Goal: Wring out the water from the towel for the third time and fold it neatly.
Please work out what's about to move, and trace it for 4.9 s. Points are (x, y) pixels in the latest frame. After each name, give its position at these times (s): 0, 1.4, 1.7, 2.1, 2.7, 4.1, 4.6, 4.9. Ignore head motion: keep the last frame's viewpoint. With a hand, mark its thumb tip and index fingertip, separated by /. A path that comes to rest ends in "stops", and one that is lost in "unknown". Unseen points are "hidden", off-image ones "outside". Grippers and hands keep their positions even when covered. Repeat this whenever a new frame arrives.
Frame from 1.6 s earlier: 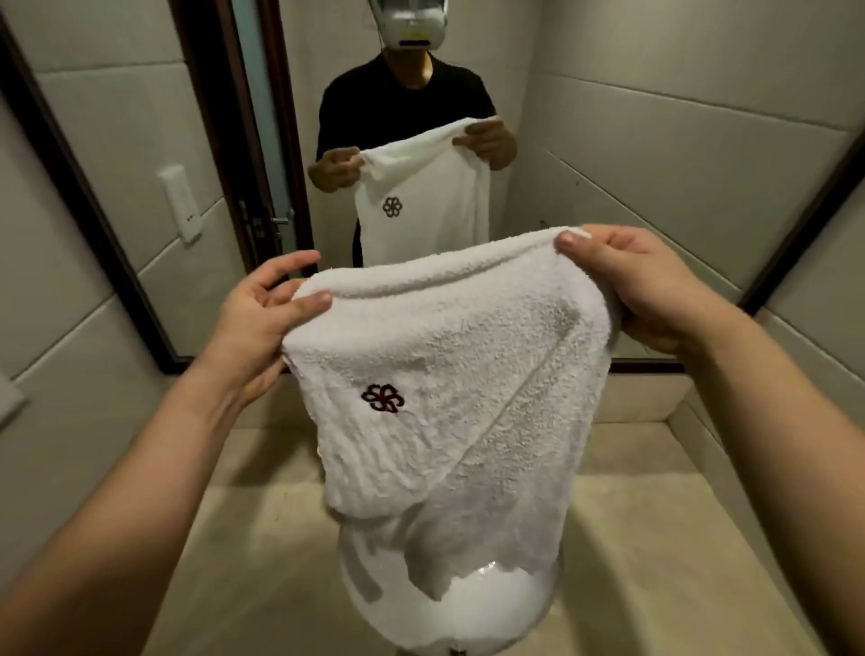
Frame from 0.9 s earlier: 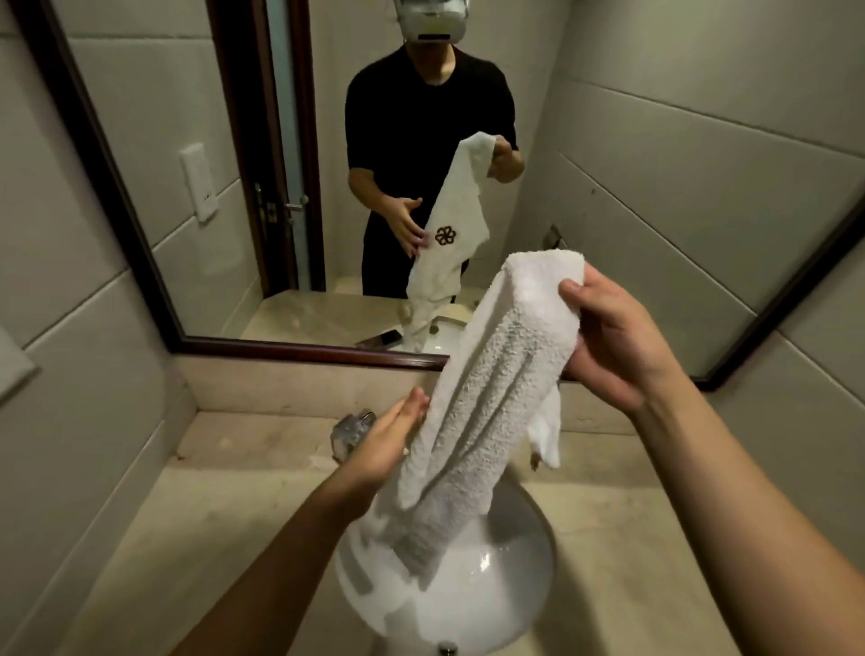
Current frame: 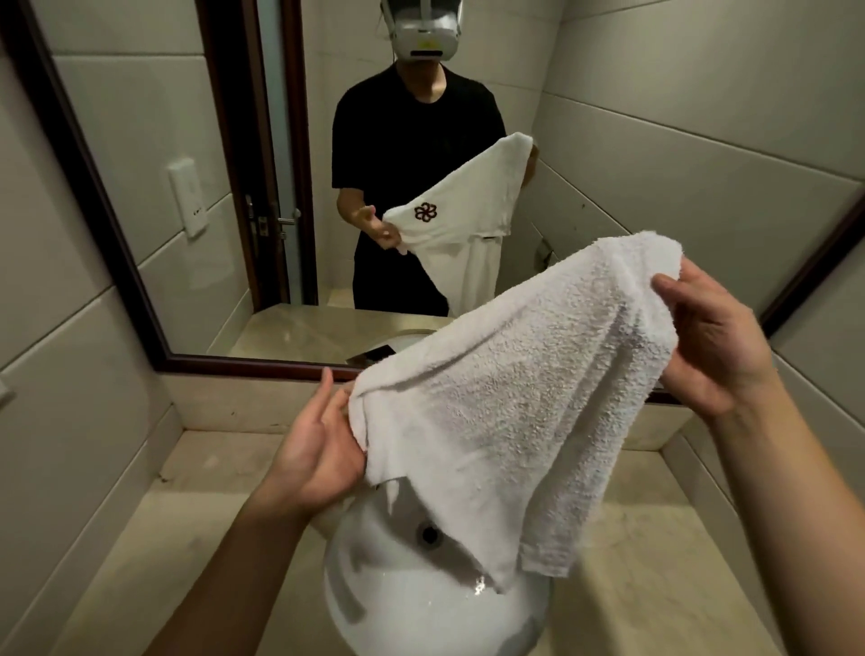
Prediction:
white towel with flower emblem: (527, 399) (548, 451) (519, 474) (494, 467) (462, 452) (481, 429) (486, 436) (489, 426)
left hand: (333, 373)/(380, 374) (383, 453)/(425, 482) (377, 423)/(398, 426) (324, 364)/(342, 375) (310, 341)/(319, 346) (309, 320)/(298, 309) (321, 324)/(295, 328) (313, 320)/(314, 315)
right hand: (650, 285)/(623, 246) (682, 335)/(653, 300) (705, 377)/(639, 362) (665, 394)/(634, 412) (692, 376)/(685, 386) (677, 361)/(675, 355) (689, 365)/(732, 351) (708, 359)/(717, 370)

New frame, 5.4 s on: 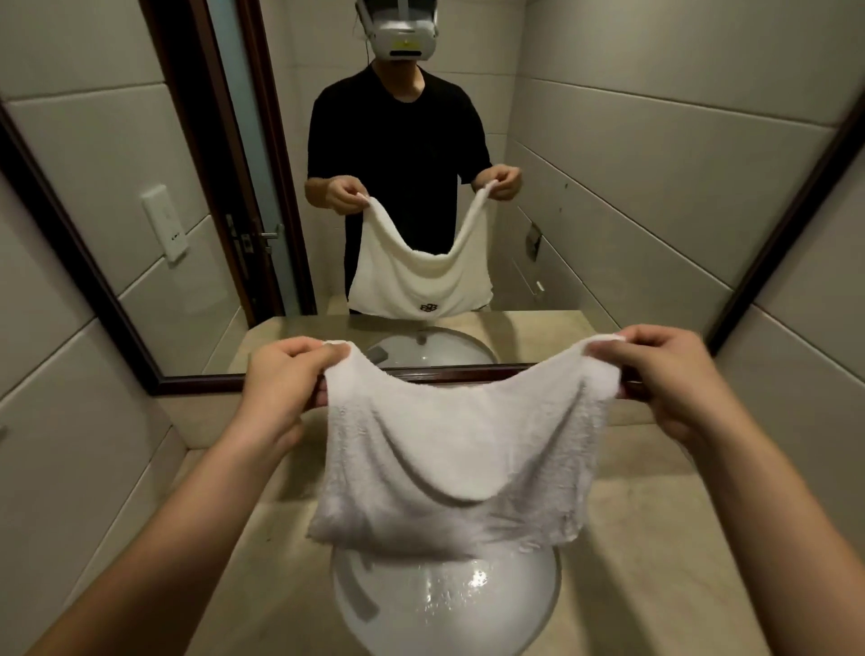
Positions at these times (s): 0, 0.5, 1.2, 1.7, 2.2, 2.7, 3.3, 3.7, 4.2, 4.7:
white towel with flower emblem: (459, 460) (439, 499) (402, 459) (369, 430) (300, 459) (214, 471) (255, 603) (263, 602) (269, 598) (256, 557)
left hand: (347, 352)/(344, 360) (449, 398)/(457, 383) (379, 348)/(403, 337) (261, 338)/(278, 330) (170, 378)/(186, 374) (90, 466)/(105, 453) (177, 583)/(181, 573) (240, 622)/(234, 587) (275, 589)/(259, 553) (250, 557)/(233, 527)
right hand: (590, 351)/(608, 353) (488, 371)/(439, 394) (435, 451)/(439, 403) (457, 357)/(456, 370) (375, 355)/(367, 370) (303, 432)/(298, 448) (306, 533)/(318, 551) (309, 585)/(320, 560) (293, 577)/(303, 539) (275, 557)/(286, 520)

